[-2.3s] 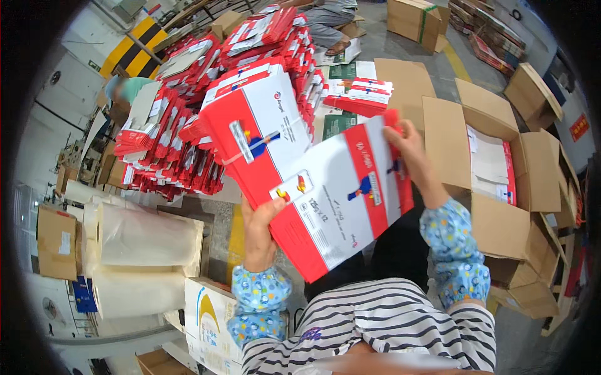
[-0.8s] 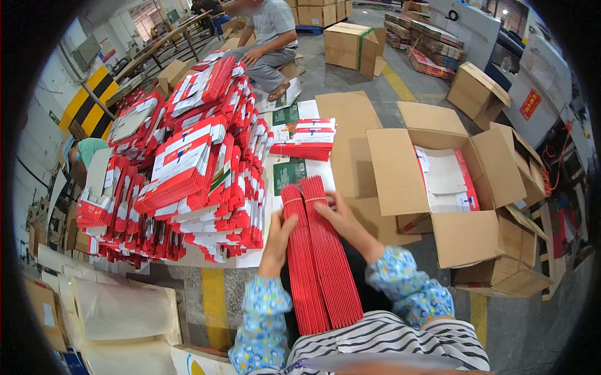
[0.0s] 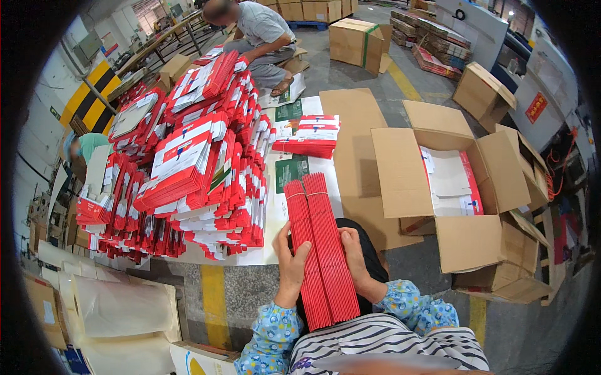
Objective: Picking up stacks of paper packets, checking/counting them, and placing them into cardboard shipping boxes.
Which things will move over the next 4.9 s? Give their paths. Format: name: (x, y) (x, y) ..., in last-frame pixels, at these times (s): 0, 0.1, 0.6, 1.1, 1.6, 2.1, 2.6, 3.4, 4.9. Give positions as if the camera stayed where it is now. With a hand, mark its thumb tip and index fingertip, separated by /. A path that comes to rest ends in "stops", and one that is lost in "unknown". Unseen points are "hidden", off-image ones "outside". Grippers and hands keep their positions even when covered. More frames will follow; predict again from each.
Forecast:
banded bundle of red and white paper packets: (332, 247) (328, 249) (318, 248) (317, 246) (321, 250) (322, 249) (324, 249) (327, 248) (331, 246)
banded bundle of red and white paper packets: (306, 255) (303, 257) (297, 255) stops
left hand: (306, 242)/(286, 225) (312, 246)/(287, 224) (332, 252)/(297, 218) (329, 248)/(296, 215) (322, 252)/(294, 216) (325, 249)/(294, 216) stops
right hand: (345, 235)/(334, 231) (345, 244)/(333, 238) (333, 273)/(331, 243) (334, 265)/(335, 241) (361, 258)/(351, 252) (345, 267)/(341, 256) (338, 275)/(345, 267) (336, 276)/(342, 256) (352, 264)/(348, 253)

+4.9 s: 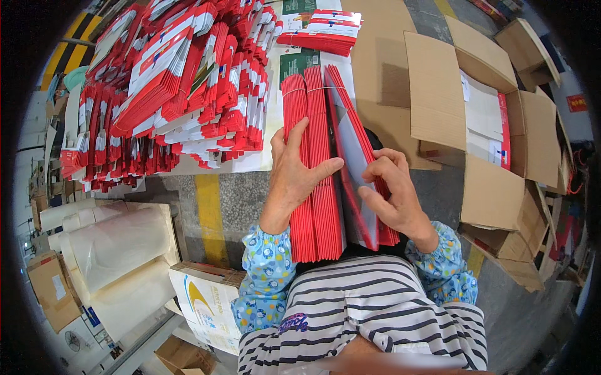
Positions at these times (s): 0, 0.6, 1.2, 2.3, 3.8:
left hand: (338, 166)/(303, 121) (340, 165)/(303, 120) (345, 166)/(305, 119) (344, 167)/(311, 120) (331, 159)/(318, 121)
right hand: (368, 192)/(365, 177) (362, 194)/(361, 173) (342, 205)/(350, 189) (339, 207)/(348, 190) (373, 190)/(361, 177)

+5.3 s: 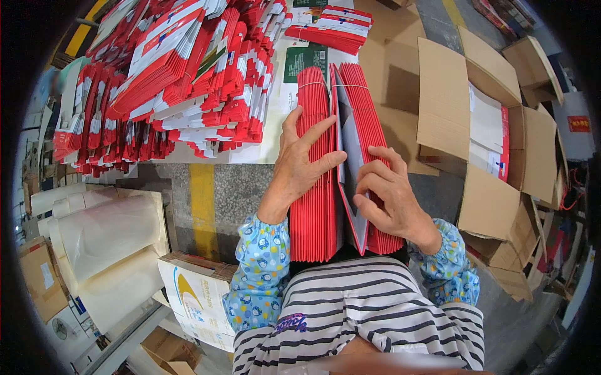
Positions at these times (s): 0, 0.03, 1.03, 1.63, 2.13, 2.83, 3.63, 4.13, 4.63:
left hand: (344, 159)/(332, 118) (344, 160)/(332, 118) (338, 154)/(331, 121) (336, 154)/(313, 111) (332, 152)/(301, 112) (322, 153)/(296, 114) (324, 150)/(305, 117) (326, 149)/(306, 117) (321, 144)/(307, 117)
right hand: (366, 200)/(365, 194) (365, 200)/(365, 193) (359, 207)/(363, 180) (343, 207)/(347, 192) (343, 212)/(336, 188) (346, 206)/(355, 188) (340, 208)/(343, 185) (337, 211)/(322, 183) (339, 205)/(343, 182)

